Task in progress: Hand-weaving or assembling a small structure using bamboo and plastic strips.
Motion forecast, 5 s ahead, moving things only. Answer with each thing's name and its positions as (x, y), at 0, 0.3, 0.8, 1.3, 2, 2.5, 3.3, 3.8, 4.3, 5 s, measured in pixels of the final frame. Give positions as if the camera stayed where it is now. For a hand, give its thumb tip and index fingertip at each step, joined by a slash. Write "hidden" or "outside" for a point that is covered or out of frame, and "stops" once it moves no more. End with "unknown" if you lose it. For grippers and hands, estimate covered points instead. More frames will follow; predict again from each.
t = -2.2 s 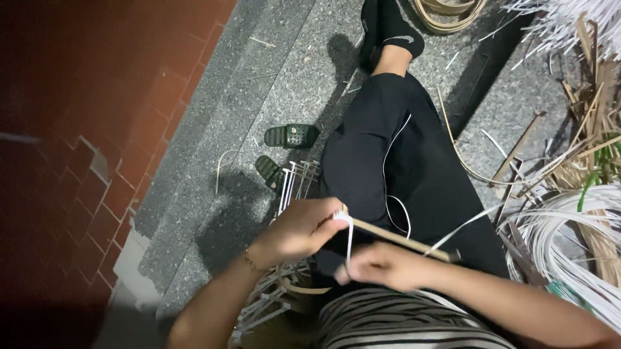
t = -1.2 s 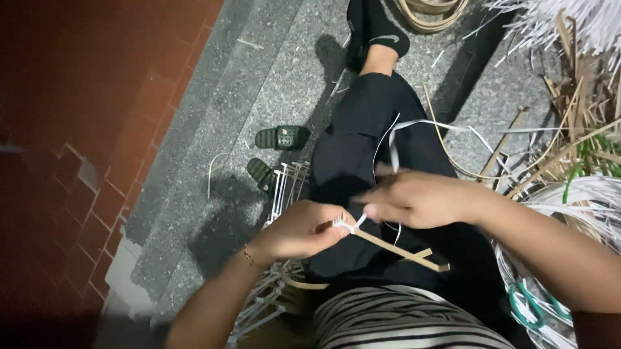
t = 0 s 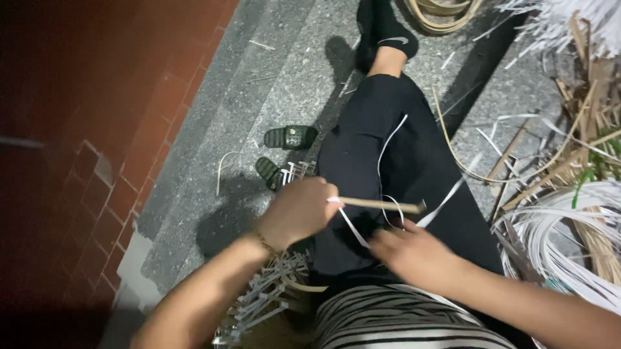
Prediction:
U-shaped bamboo frame with crossbar: (367, 204) (357, 197) (387, 248) (388, 237) (382, 241) (381, 235) (387, 241) (382, 236) (393, 261) (388, 247)
white plastic binding strip: (354, 230) (394, 238) (368, 222) (366, 213) (367, 199) (365, 207) (361, 207) (367, 202) (386, 243) (371, 213)
left hand: (338, 206)/(324, 203) (322, 195)/(313, 193) (358, 245)/(348, 244) (356, 238)/(347, 232) (353, 238)/(344, 231) (352, 233)/(341, 230) (355, 243)/(349, 236) (355, 237)/(347, 231) (364, 259)/(350, 253) (364, 247)/(354, 242)
right hand: (396, 260)/(383, 247) (565, 304)/(551, 291) (374, 227)/(381, 232) (378, 202)/(379, 210) (382, 189)/(380, 199) (384, 202)/(379, 208) (369, 205)/(368, 212) (380, 199)/(376, 203) (374, 232)/(363, 232) (381, 211)/(376, 215)

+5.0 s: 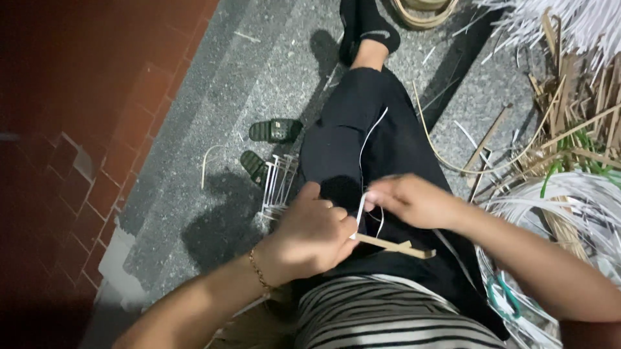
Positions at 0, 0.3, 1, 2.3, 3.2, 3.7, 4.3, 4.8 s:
U-shaped bamboo frame with crossbar: (376, 242) (379, 233) (380, 252) (358, 219) (369, 232) (369, 231) (375, 230) (377, 239)
white plastic binding strip: (361, 209) (356, 244) (362, 230) (376, 221) (367, 220) (361, 241) (361, 254) (362, 250)
left hand: (353, 243)/(343, 237) (348, 230)/(337, 230) (354, 248)/(341, 244) (341, 232)/(327, 233) (353, 238)/(343, 234) (352, 234)/(342, 232) (355, 229)/(348, 228) (357, 233)/(353, 233)
right hand: (371, 207)/(367, 212) (366, 262)/(351, 258) (368, 220)/(359, 220) (385, 228)/(373, 229) (389, 230)/(379, 230) (389, 259)/(375, 254) (372, 287)/(360, 292) (374, 266)/(365, 268)

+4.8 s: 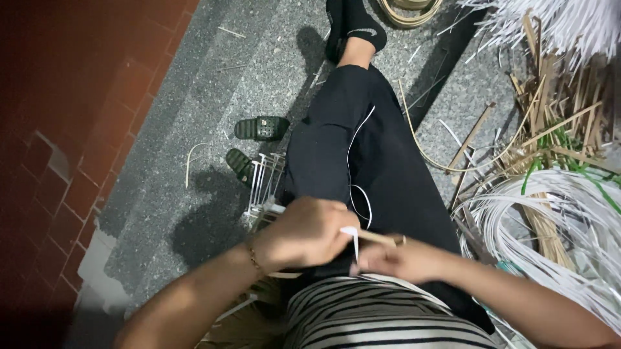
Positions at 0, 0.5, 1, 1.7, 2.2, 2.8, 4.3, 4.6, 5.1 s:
U-shaped bamboo frame with crossbar: (371, 237) (366, 238) (359, 226) (365, 251) (361, 243) (271, 217) (274, 220) (274, 215) (284, 217)
white plastic binding strip: (355, 247) (363, 223) (356, 236) (359, 224) (356, 226) (354, 253) (363, 224) (359, 238) (373, 250)
left hand: (351, 231)/(346, 231) (354, 249)/(343, 247) (348, 234)/(339, 231) (353, 250)/(348, 244) (352, 245)/(342, 240) (349, 241)/(341, 241) (359, 249)/(353, 241) (360, 241)/(356, 235) (369, 259)/(367, 246)
right hand: (368, 263)/(359, 265) (374, 222)/(380, 233) (379, 250)/(367, 250) (370, 219)/(368, 225) (375, 222)/(372, 227) (375, 269)/(358, 269) (373, 226)/(371, 226) (370, 252)/(362, 255) (378, 235)/(382, 251)

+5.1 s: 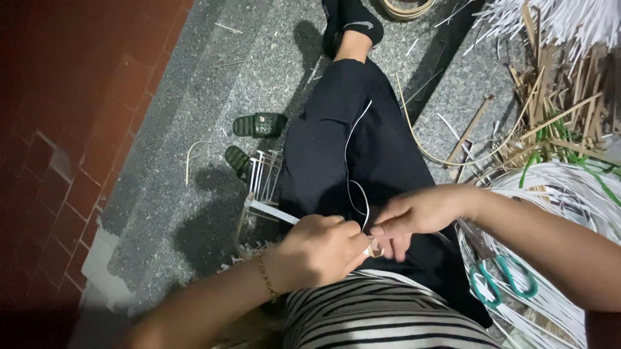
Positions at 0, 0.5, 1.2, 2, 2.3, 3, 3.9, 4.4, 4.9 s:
U-shaped bamboo frame with crossbar: (281, 215) (278, 212) (272, 191) (273, 191) (272, 189) (342, 244) (364, 255) stops
white plastic binding strip: (370, 248) (364, 232) (349, 191) (323, 227) (331, 241) (292, 208) (358, 212) (362, 213) (391, 184)
left hand: (366, 257)/(363, 244) (362, 231)/(356, 229) (359, 197)/(358, 195) (341, 194)/(348, 187) (349, 199)/(350, 191) (334, 211)/(336, 217) (356, 209)/(357, 201) (358, 214)/(359, 211) (358, 219)/(367, 215)
right hand: (375, 233)/(379, 249) (374, 237)/(380, 242) (378, 198)/(375, 184) (355, 221)/(347, 199) (353, 222)/(348, 204) (349, 231)/(345, 222) (361, 226)/(369, 224) (385, 219)/(376, 221) (386, 189)/(382, 204)

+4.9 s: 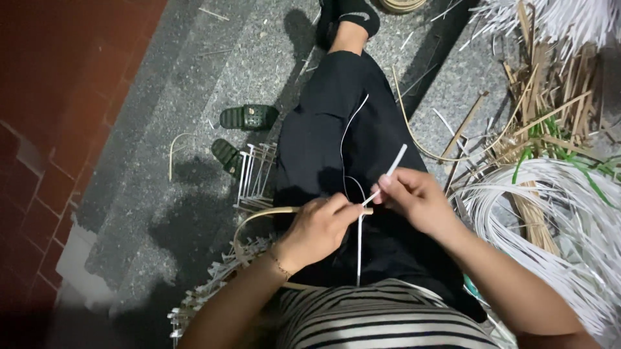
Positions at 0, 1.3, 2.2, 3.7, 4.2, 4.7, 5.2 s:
U-shaped bamboo frame with crossbar: (359, 248) (356, 252) (360, 266) (357, 256) (361, 221) (374, 237) (383, 248)
white plastic binding strip: (384, 179) (360, 219) (373, 223) (365, 216) (344, 176) (339, 190) (342, 199)
left hand: (351, 215)/(360, 212) (360, 221)/(362, 212) (364, 241)/(358, 235) (361, 223)/(358, 215) (339, 184)/(347, 182) (332, 190)/(344, 182) (335, 192)/(346, 182)
right hand: (379, 185)/(375, 199) (385, 251)/(365, 235) (380, 215)/(368, 225) (372, 216)/(366, 207) (363, 205)/(357, 192) (340, 202)/(355, 194) (351, 214)/(346, 201)

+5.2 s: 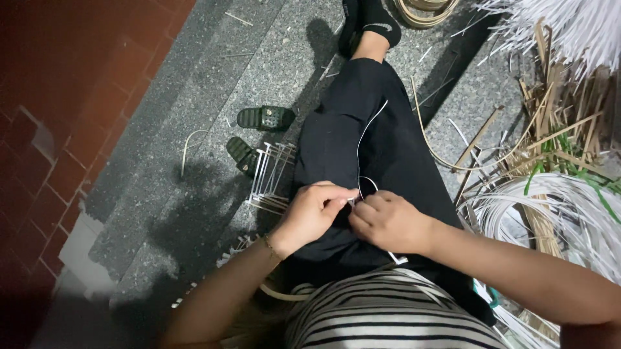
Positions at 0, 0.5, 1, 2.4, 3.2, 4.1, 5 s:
U-shaped bamboo frame with crossbar: (390, 254) (344, 145) (280, 146) hidden hidden hidden hidden
white plastic binding strip: (351, 203) (314, 148) (219, 125) hidden hidden hidden hidden
long curved bamboo strip: (451, 167) (451, 167) (443, 163) (396, 258) (399, 249) (313, 201) (285, 186)
short bamboo stick with folded ends: hidden hidden hidden outside outside (398, 204) (370, 219)
left hand: (345, 196)/(356, 187) (300, 147)/(308, 133) (189, 168)/(197, 171) (315, 139)/(317, 125) (324, 137)/(320, 123) (345, 153)/(353, 144) (373, 186)/(378, 181)
right hand: (359, 218)/(356, 205) (434, 140)/(407, 129) (458, 175)/(457, 163) (591, 135)/(591, 140) outside (399, 196)/(386, 207) (363, 212)/(364, 224)

